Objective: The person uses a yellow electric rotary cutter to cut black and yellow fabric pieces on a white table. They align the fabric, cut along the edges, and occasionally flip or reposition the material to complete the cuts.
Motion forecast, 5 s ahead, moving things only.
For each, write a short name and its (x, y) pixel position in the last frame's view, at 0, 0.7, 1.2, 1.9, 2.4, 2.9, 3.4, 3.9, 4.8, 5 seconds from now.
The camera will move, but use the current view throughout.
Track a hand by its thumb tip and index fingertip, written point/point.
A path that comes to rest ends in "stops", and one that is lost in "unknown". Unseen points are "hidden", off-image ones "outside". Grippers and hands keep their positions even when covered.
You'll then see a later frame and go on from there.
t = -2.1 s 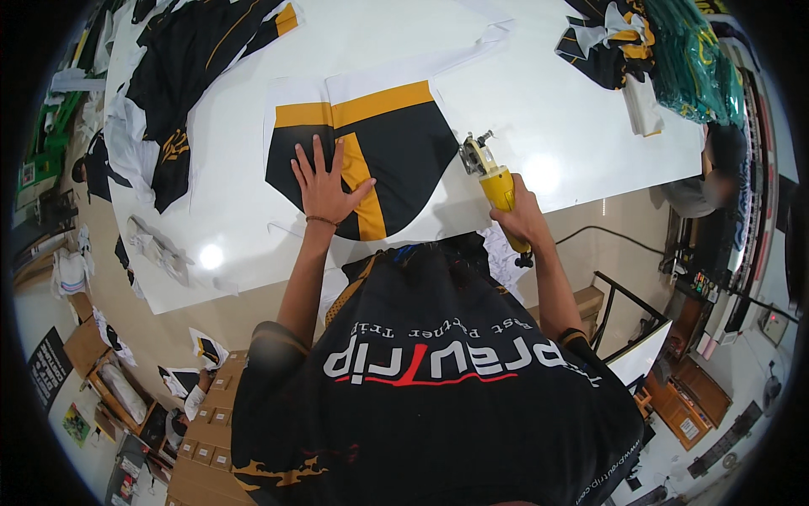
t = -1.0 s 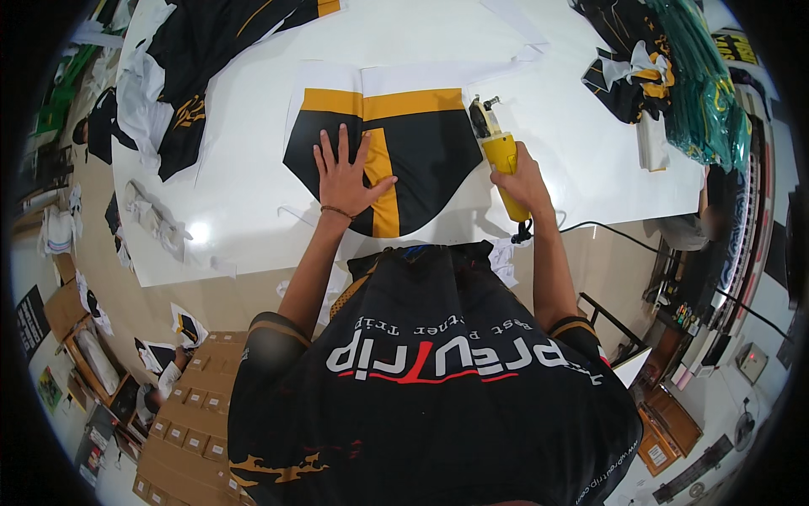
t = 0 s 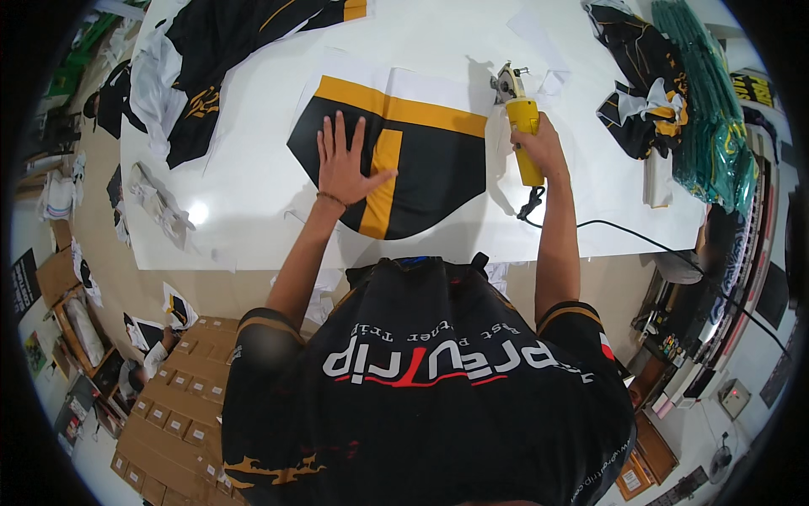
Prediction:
yellow electric rotary cutter: (522, 119) (556, 214) (532, 250) (511, 234) (506, 200) (496, 145) (480, 88) (460, 23) (552, 193) (510, 207)
black sleeve piece with yellow T stripe: (389, 152) (408, 92) (416, 136) (413, 146) (402, 141) (392, 136) (388, 129) (384, 127) (315, 150) (319, 171)
left hand: (392, 169)/(362, 117) (465, 143)/(463, 108) (441, 238)/(449, 213) (404, 224)/(406, 208) (405, 225)/(407, 210) (406, 223)/(407, 210) (406, 224)/(405, 210) (409, 214)/(390, 181) (353, 159)/(330, 128) (359, 176)/(338, 143)
right hand: (513, 135)/(526, 124) (544, 229)/(553, 213) (528, 272)/(537, 242) (504, 251)/(520, 227) (498, 218)/(515, 195) (490, 165)/(505, 148) (473, 106)/(488, 94) (452, 40)/(459, 40) (546, 211)/(549, 192) (511, 227)/(516, 198)

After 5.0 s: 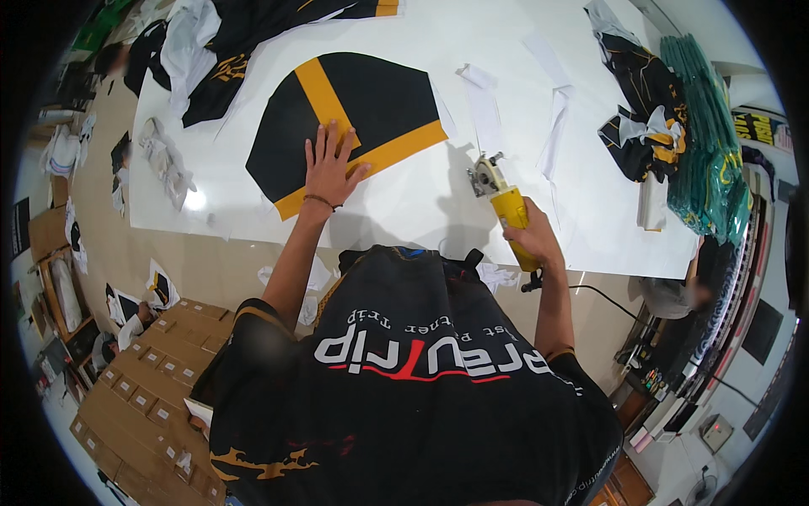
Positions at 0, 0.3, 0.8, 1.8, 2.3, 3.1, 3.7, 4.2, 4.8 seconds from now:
yellow electric rotary cutter: (509, 210) (488, 198) (482, 187) (454, 111) (532, 124) (640, 251) (643, 246) (647, 241) (628, 202)
black sleeve piece with yellow T stripe: (341, 126) (336, 141) (331, 137) (320, 129) (342, 123) (720, 125) stops
long thin white fabric offcut: (559, 106) (559, 106) (559, 106) (559, 106) (559, 106) (559, 106) (554, 124) hidden hidden
right hand: (509, 229)/(515, 203) (488, 214)/(501, 184) (485, 203)/(497, 174) (464, 135)/(481, 118) (515, 148)/(515, 137) (597, 249)/(600, 235) (603, 248)/(604, 237) (611, 243)/(611, 233) (604, 199)/(599, 196)

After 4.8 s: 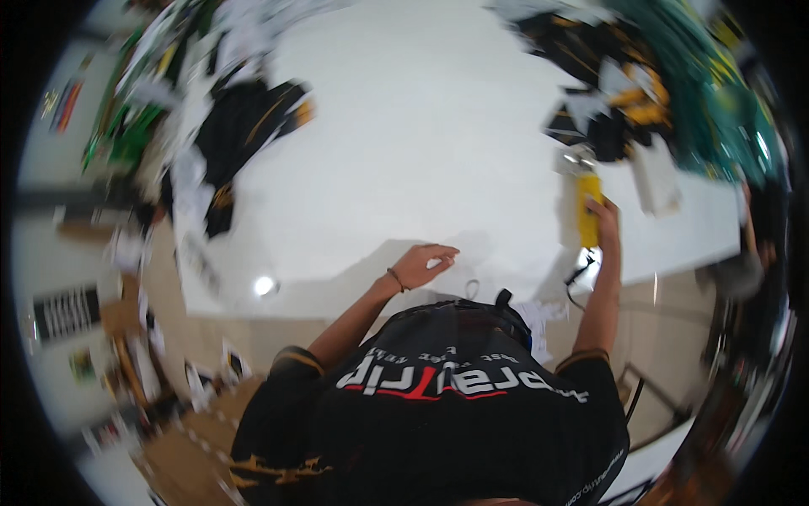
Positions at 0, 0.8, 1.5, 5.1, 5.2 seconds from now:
large black jersey panel printed Lia: (243, 129) (243, 129) (243, 129) (349, 98) (347, 101)
left hand: (451, 263)/(456, 253) (285, 258)/(269, 255) (260, 299)/(239, 299) (150, 201)/(153, 182) (167, 213)/(168, 195)
right hand: (589, 200)/(586, 198) (599, 193)/(618, 190) (290, 181)/(295, 172) (644, 161)/(642, 133) (567, 168)/(561, 151)

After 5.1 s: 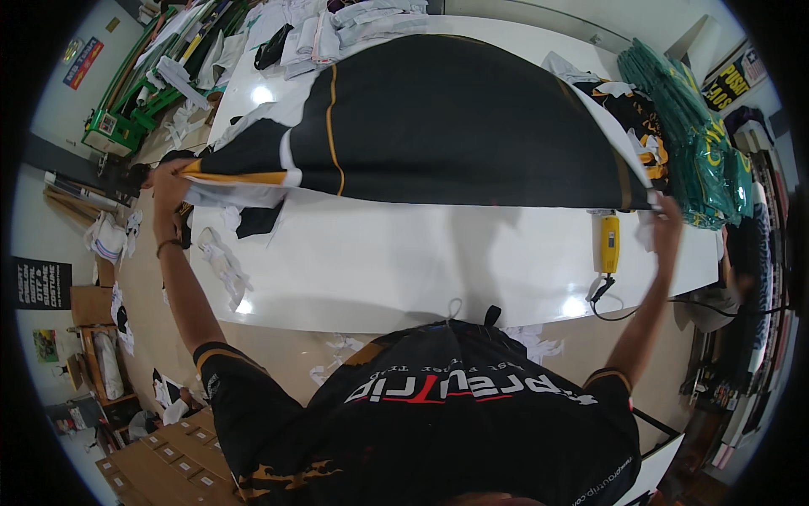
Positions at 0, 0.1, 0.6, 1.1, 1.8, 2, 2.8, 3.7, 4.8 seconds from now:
yellow electric rotary cutter: (609, 237) (609, 237) (609, 237) (609, 237) (609, 237) (609, 237) (601, 228) (582, 305) (539, 317)
large black jersey panel printed Lia: (442, 126) (428, 129) (405, 129) (409, 144) (421, 175) (426, 182) (427, 190) (417, 200) (430, 204)
left hand: (181, 180)/(191, 159) (194, 201)/(201, 180) (330, 204)/(326, 191) (374, 242)/(354, 227) (400, 264)/(370, 231) (403, 276)/(370, 242) (420, 272)/(391, 244) (430, 282)/(423, 260) (424, 284)/(421, 264)
right hand: (659, 207)/(660, 187) (602, 212)/(598, 198) (523, 200)/(531, 185) (518, 230)/(532, 211) (523, 259)/(545, 241) (526, 270)/(548, 254) (596, 225)/(597, 232) (582, 306)/(573, 292) (530, 326)/(548, 310)

